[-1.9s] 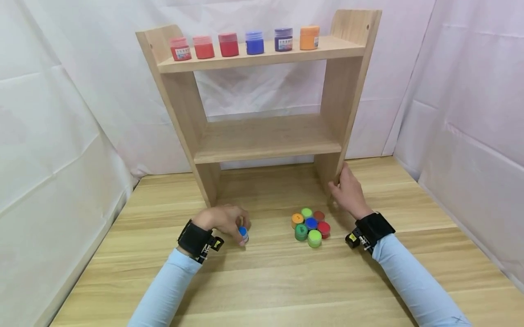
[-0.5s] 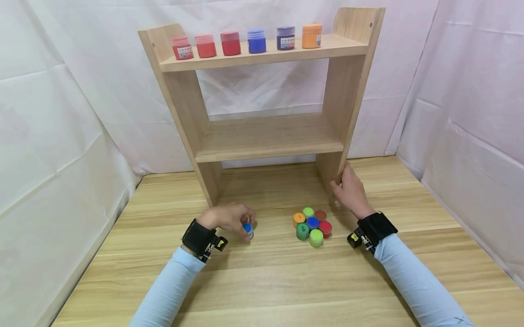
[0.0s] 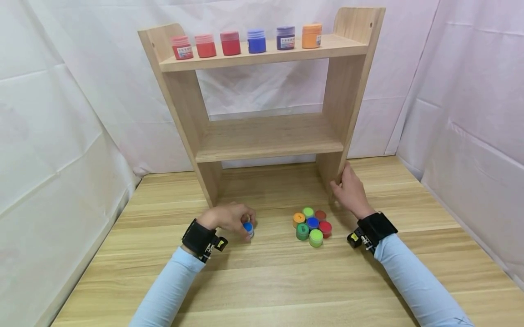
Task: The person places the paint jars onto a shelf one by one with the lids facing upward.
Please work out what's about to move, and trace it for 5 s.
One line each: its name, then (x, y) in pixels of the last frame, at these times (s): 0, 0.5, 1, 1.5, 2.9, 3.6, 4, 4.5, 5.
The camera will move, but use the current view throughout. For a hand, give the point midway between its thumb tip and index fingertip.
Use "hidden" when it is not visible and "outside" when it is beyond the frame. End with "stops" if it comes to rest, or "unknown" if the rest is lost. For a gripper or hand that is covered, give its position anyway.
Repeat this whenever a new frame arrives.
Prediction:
light blue paint jar: (248, 230) (249, 229) (250, 224) (251, 222) (259, 207) (263, 192) (267, 179) (282, 161) (299, 137)
left hand: (251, 235) (251, 234) (253, 229) (254, 227) (262, 209) (265, 193) (270, 180) (285, 161) (303, 137)

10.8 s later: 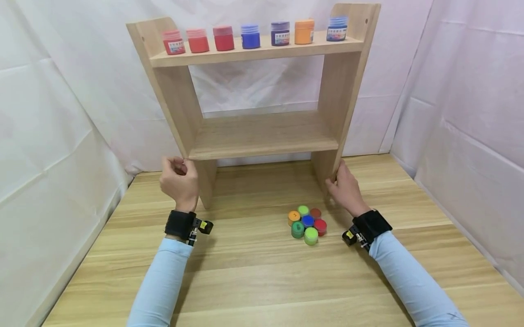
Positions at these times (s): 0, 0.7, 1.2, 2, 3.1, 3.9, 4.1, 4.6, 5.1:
reddish-brown paint jar: (315, 213) (315, 213) (315, 213) (315, 213) (314, 211) (314, 207) (315, 206) (315, 198) (314, 186)
left hand: (182, 161) (194, 162) (198, 167) stops
right hand: (332, 168) (332, 167) (331, 182) (315, 212) (313, 214) (312, 211) (314, 208) (314, 200) (314, 186)

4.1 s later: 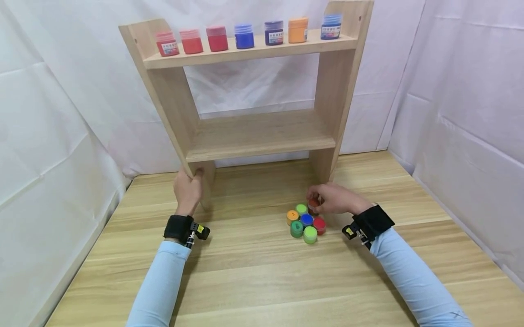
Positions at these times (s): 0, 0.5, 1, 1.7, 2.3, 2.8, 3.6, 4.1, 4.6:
reddish-brown paint jar: (314, 205) (314, 197) (312, 184) (320, 145) (318, 136) (317, 134) stops
right hand: (312, 207) (312, 199) (311, 185) (319, 145) (314, 133) (314, 133) (314, 130) (315, 133) (296, 176)

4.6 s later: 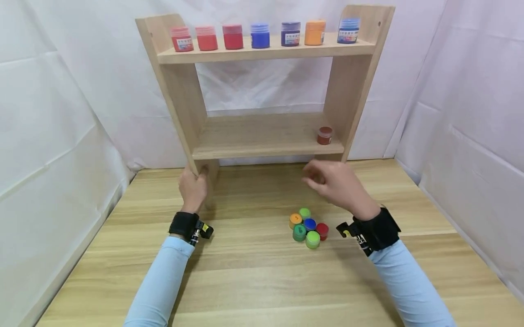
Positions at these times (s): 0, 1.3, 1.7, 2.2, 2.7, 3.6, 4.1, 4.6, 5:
light green paint jar: (305, 213) (306, 213) (306, 213) (307, 212) (306, 210) (305, 202) (307, 186) (312, 171) (312, 159)
right hand: (304, 179) (304, 216) (306, 216) (306, 215) (305, 213) (303, 202) (305, 186) (310, 170) (312, 158)

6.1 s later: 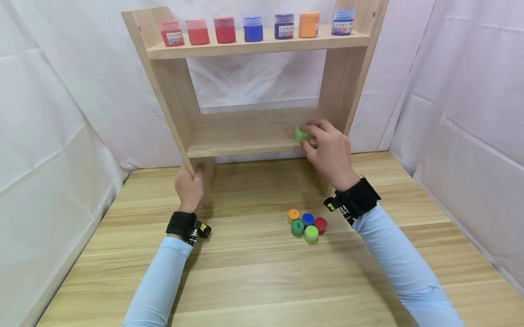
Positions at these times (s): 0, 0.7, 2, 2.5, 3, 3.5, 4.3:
right hand: (302, 133) (303, 136) (297, 206) (296, 210) (293, 214) (289, 217) (287, 218)

